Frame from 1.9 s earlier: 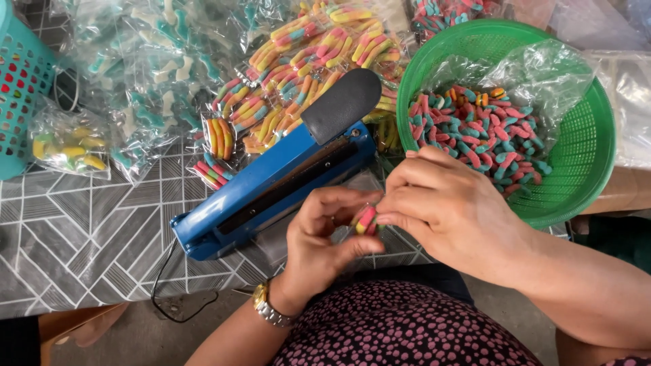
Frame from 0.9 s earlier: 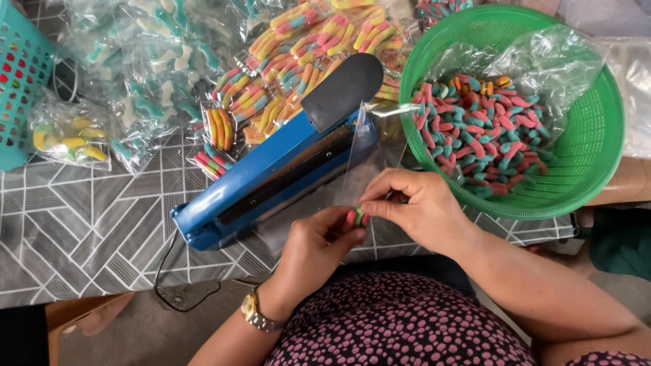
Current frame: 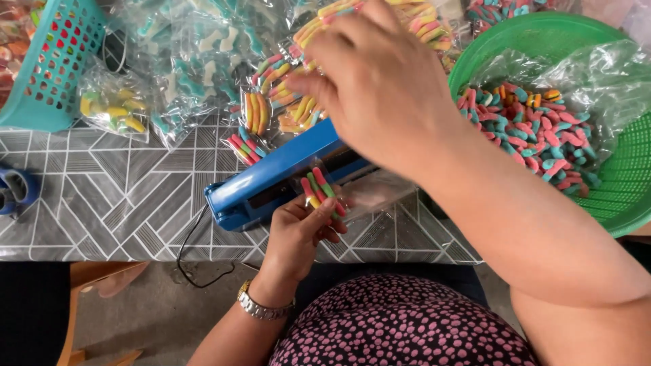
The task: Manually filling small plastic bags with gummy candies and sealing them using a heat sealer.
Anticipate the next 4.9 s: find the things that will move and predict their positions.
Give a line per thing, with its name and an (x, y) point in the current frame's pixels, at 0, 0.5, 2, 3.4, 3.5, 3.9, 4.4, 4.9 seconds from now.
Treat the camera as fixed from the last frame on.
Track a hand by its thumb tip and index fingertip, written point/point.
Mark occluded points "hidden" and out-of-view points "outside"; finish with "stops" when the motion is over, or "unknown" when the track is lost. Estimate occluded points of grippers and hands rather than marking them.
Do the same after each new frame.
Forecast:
left hand: (333, 201)/(343, 203) (335, 202)/(345, 213) (337, 195)/(350, 206) (337, 205)/(355, 211) (336, 205)/(355, 212) (337, 204)/(355, 213) (340, 205)/(356, 209) (341, 203)/(358, 203)
right hand: (287, 83)/(323, 69) (315, 86)/(344, 60) (327, 88)/(344, 65) (343, 91)/(344, 88) stops

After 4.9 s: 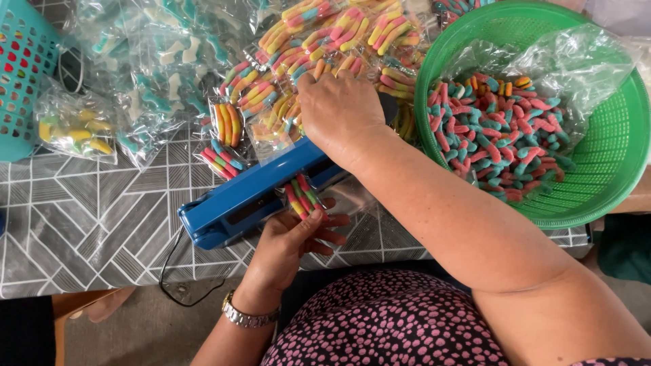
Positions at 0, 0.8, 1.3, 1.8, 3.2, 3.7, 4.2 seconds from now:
blue heat sealer arm with black handle: (290, 165) (277, 163) (284, 160) (299, 143) stops
left hand: (320, 211)/(338, 208) (314, 205)/(331, 209) (310, 211)/(325, 206) (322, 214)/(335, 216) (308, 206)/(318, 204) (308, 205)/(317, 204) (305, 207)/(310, 189)
right hand: (310, 97)/(316, 96) (307, 94)/(310, 94) (300, 70)/(304, 75) (337, 207)/(311, 167) (320, 179)/(302, 167) (294, 191)/(282, 185) (332, 192)/(347, 195)

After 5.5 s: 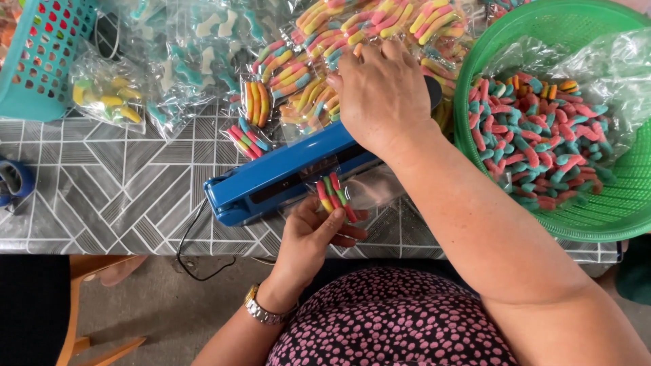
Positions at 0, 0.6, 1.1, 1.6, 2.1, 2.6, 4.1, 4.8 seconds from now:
small clear bag of striped gummy worms: (335, 196) (337, 196) (338, 196) (338, 194) (337, 196) (336, 195) (323, 190) (332, 198)
blue heat sealer arm with black handle: (322, 143) (321, 145) (321, 146) (320, 146) (320, 147) (320, 147) (338, 123) (338, 123)
left hand: (342, 209)/(347, 204) (345, 209)/(348, 197) (344, 207)/(347, 195) (342, 206)/(345, 192) (342, 206)/(347, 193) (342, 206)/(347, 191) (341, 218)/(336, 183) (326, 190)/(327, 170)
right hand: (331, 78)/(348, 62) (333, 81)/(346, 83) (331, 83)/(345, 82) (332, 82)/(345, 84) (332, 82)/(345, 82) (332, 83)/(344, 83) (326, 191)/(303, 168) (363, 167)/(359, 149)

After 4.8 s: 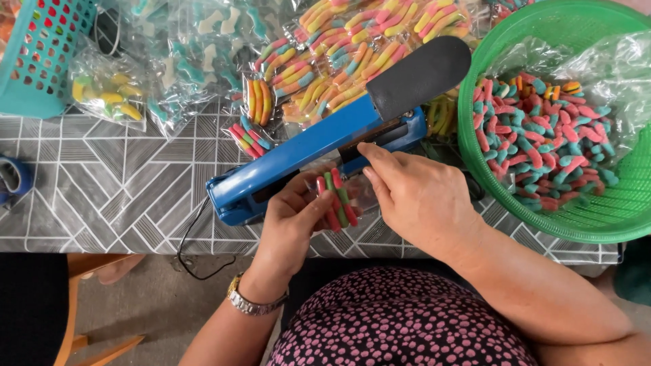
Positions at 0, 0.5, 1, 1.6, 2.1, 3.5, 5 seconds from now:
small clear bag of striped gummy worms: (336, 198) (342, 202) (364, 233) (360, 246) (355, 245) (373, 271) (379, 276)
black-handled scissors: (456, 175) (456, 175) (456, 175) (452, 190) (468, 216) (454, 264) (452, 257)
left hand: (330, 190)/(331, 169) (340, 201)/(325, 152) (365, 229)/(335, 173) (363, 228)/(371, 184) (362, 229)/(373, 183) (400, 250)/(428, 207) (406, 255)/(431, 211)
right hand: (367, 167)/(363, 149) (371, 166)/(368, 151) (376, 210)/(371, 205) (461, 199)/(466, 186) (470, 237)/(479, 208) (448, 287)/(422, 257) (445, 288)/(421, 257)

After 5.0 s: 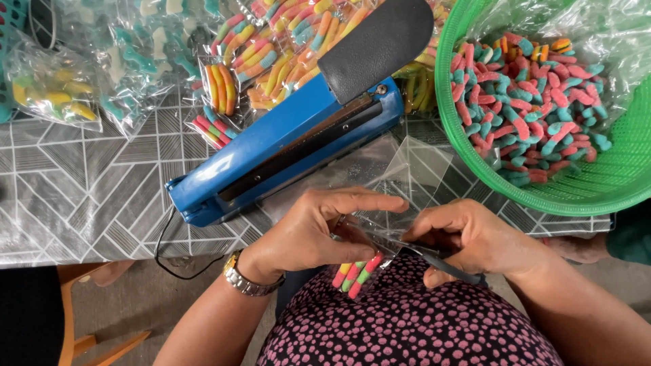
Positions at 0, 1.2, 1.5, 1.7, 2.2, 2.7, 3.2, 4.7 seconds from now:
small clear bag of striped gummy worms: (358, 271) (361, 277) (360, 278) (339, 269) (311, 195) (276, 100) stops
black-handled scissors: (425, 255) (413, 255) (408, 258) (426, 269) (437, 194) (465, 180) stops
short empty clear plastic sleeve: hidden hidden (408, 192) (361, 172) outside (402, 192) (398, 219) (384, 220)
left hand: (380, 253)/(403, 204) (378, 265)/(404, 213) (378, 266)/(404, 212) (347, 264)/(365, 202) (202, 29)/outside (374, 243)/(411, 207) (375, 257)/(395, 200) (380, 217)/(398, 213)
right hand: (424, 282)/(400, 250) (423, 285)/(389, 253) (420, 289)/(388, 261) (445, 303)/(412, 264) (443, 199)/(453, 189) (452, 214)/(426, 176) (423, 221)/(430, 223) (532, 134)/(519, 114)

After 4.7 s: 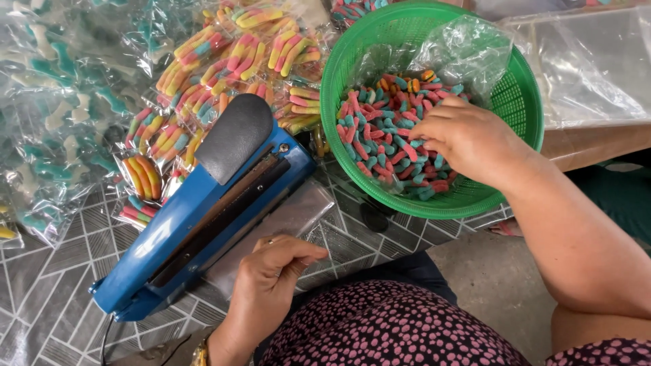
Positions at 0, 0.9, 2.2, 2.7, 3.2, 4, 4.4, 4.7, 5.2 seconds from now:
small bunch of pink and blue gummy worms: hidden (408, 145) (442, 147) (440, 152) (440, 136) (439, 138) (445, 138) (450, 131) (444, 138)
right hand: (424, 151)/(409, 137) (404, 154)/(413, 143) (451, 152)/(434, 142) (451, 156)/(435, 140) (455, 143)/(436, 124) (450, 136)/(444, 127) (458, 152)/(444, 130) (459, 139)/(451, 125) (452, 144)/(442, 130)

